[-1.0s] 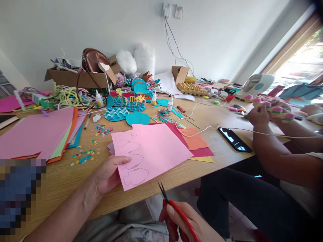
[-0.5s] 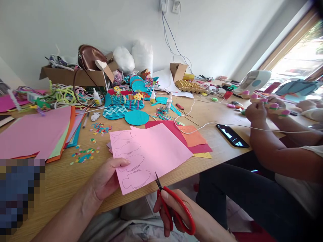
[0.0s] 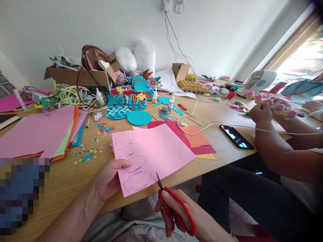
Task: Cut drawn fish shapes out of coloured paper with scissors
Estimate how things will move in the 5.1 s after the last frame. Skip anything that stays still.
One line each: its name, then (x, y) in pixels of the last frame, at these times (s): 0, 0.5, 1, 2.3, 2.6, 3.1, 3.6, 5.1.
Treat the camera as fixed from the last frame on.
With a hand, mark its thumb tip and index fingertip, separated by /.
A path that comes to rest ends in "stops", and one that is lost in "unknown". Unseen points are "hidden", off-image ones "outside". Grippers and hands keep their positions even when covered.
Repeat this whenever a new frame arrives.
red-handled scissors: (172, 204) (171, 204) (171, 202) (172, 196) (171, 194) (171, 197) (173, 197) (166, 189)
pink paper with fish drawings: (133, 161) (132, 162) (131, 162) (133, 166) (133, 165) (131, 167) (129, 166) (130, 170)
left hand: (135, 165)/(136, 151) (134, 166)/(136, 153) (133, 166)/(135, 151) (137, 171)/(141, 156) (137, 167)/(139, 154) (141, 176)/(140, 156) (134, 176)/(134, 162) (139, 181)/(146, 179)
right hand: (162, 187)/(155, 213) (161, 187)/(157, 213) (160, 188)/(162, 209) (165, 181)/(162, 205) (163, 180)/(163, 203) (163, 184)/(165, 209) (166, 182)/(167, 210) (158, 174)/(156, 199)

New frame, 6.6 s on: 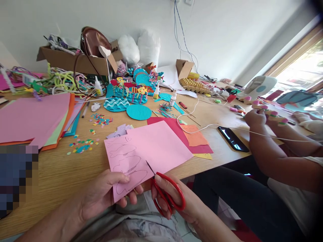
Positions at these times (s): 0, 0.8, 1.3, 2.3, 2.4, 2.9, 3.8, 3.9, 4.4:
red-handled scissors: (163, 188) (161, 188) (184, 191) (166, 174) (165, 177) (163, 180) (160, 179) stops
left hand: (134, 178)/(141, 182) (133, 178)/(140, 182) (130, 177)/(136, 179) (131, 177)/(136, 180) (130, 175)/(135, 179) (132, 175)/(137, 182) (133, 177)/(138, 185) stops
right hand: (156, 172)/(152, 197) (154, 174)/(152, 196) (174, 175)/(171, 203) (159, 161)/(159, 188) (157, 163)/(157, 191) (155, 165)/(157, 195) (152, 164)/(150, 190) (153, 163)/(149, 190) (152, 163)/(149, 187)

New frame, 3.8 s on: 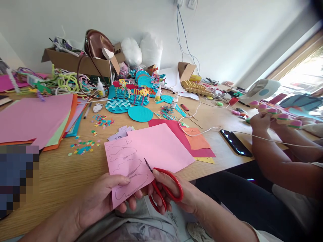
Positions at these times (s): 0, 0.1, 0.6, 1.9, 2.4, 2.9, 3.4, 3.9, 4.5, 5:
red-handled scissors: (161, 184) (161, 184) (161, 184) (159, 183) (160, 182) (159, 184) (159, 180) (159, 179) (156, 174) (157, 173)
pink paper with fish drawings: (127, 169) (127, 169) (127, 169) (128, 168) (131, 174) (129, 173) (131, 179) (133, 182) (135, 184) (137, 189)
left hand: (134, 181)/(140, 189) (134, 180)/(139, 188) (134, 180)/(140, 189) (128, 164)/(134, 159) (130, 167)/(138, 167) (129, 168)/(136, 168) (130, 172)/(138, 172) (127, 163)/(134, 161) (130, 165)/(138, 163) (130, 170)/(139, 168)
right hand: (154, 168)/(151, 195) (155, 167)/(151, 194) (154, 167)/(151, 192) (152, 171)/(155, 201) (149, 172)/(150, 200) (149, 174)/(153, 202) (150, 172)/(148, 193) (148, 178)/(141, 184) (148, 172)/(136, 175) (148, 167)/(131, 174)

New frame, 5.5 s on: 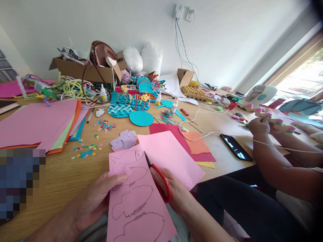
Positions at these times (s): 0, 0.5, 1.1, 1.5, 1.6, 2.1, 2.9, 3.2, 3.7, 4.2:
red-handled scissors: (158, 177) (159, 175) (161, 173) (161, 169) (160, 169) (156, 167) (179, 161) (172, 186) (190, 173) (170, 73)
pink paper with fish drawings: (135, 193) (127, 193) (120, 195) (115, 194) (113, 194) (109, 197) (114, 187) (110, 171) (110, 166) (138, 155)
blank pink paper offcut: hidden hidden hidden hidden hidden (164, 150) (164, 150) (160, 151) (162, 146) (135, 80)
left hand: (131, 175)/(138, 178) (129, 177)/(127, 181) (124, 180)/(118, 183) (121, 178)/(116, 185) (119, 178)/(115, 185) (116, 180)/(113, 187) (113, 170)/(118, 170) (107, 153)/(111, 149) (101, 151)/(106, 148) (132, 151)/(135, 145)
right hand: (151, 165)/(151, 190) (148, 164)/(156, 185) (151, 166)/(156, 184) (151, 163)/(158, 178) (151, 164)/(156, 179) (147, 162)/(152, 179) (170, 167)/(175, 160) (176, 191)/(170, 180) (191, 172)/(188, 167) (163, 76)/(166, 71)

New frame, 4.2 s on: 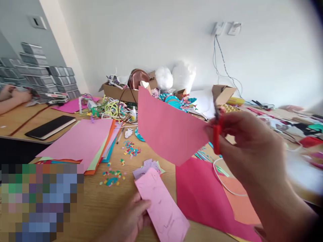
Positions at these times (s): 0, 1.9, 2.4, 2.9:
red-handled scissors: (217, 129) (86, 156) (86, 150) (134, 153)
blank pink paper offcut: (171, 129) (82, 138) (86, 136) (86, 136)
right hand: (207, 129)/(210, 125) (93, 150)/(91, 150) (90, 146)/(88, 148) (131, 156)/(133, 154)

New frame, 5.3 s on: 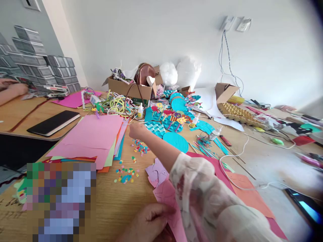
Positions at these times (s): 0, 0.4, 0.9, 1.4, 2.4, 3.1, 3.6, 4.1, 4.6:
pink paper with fish drawings: (169, 205) (172, 192) (174, 197) (198, 225) (191, 201) stops
clear ballpoint pen with black ends: (127, 124) (200, 168) (216, 224) (212, 193) (206, 167) (247, 235) (214, 224) (209, 219) (207, 219)
left hand: (169, 220)/(176, 214) (170, 218)/(171, 198) outside/(176, 213) outside/(181, 232) outside (181, 227)/(191, 228) (183, 221)/(190, 215) (179, 219)/(188, 213) (179, 219)/(187, 212)
right hand: (126, 133)/(128, 129) (208, 180)/(202, 174) (208, 237)/(192, 219) (209, 209)/(203, 211) (217, 185)/(209, 190) (244, 229)/(232, 213) (201, 211)/(201, 216) (195, 207)/(195, 209) (194, 207)/(194, 210)

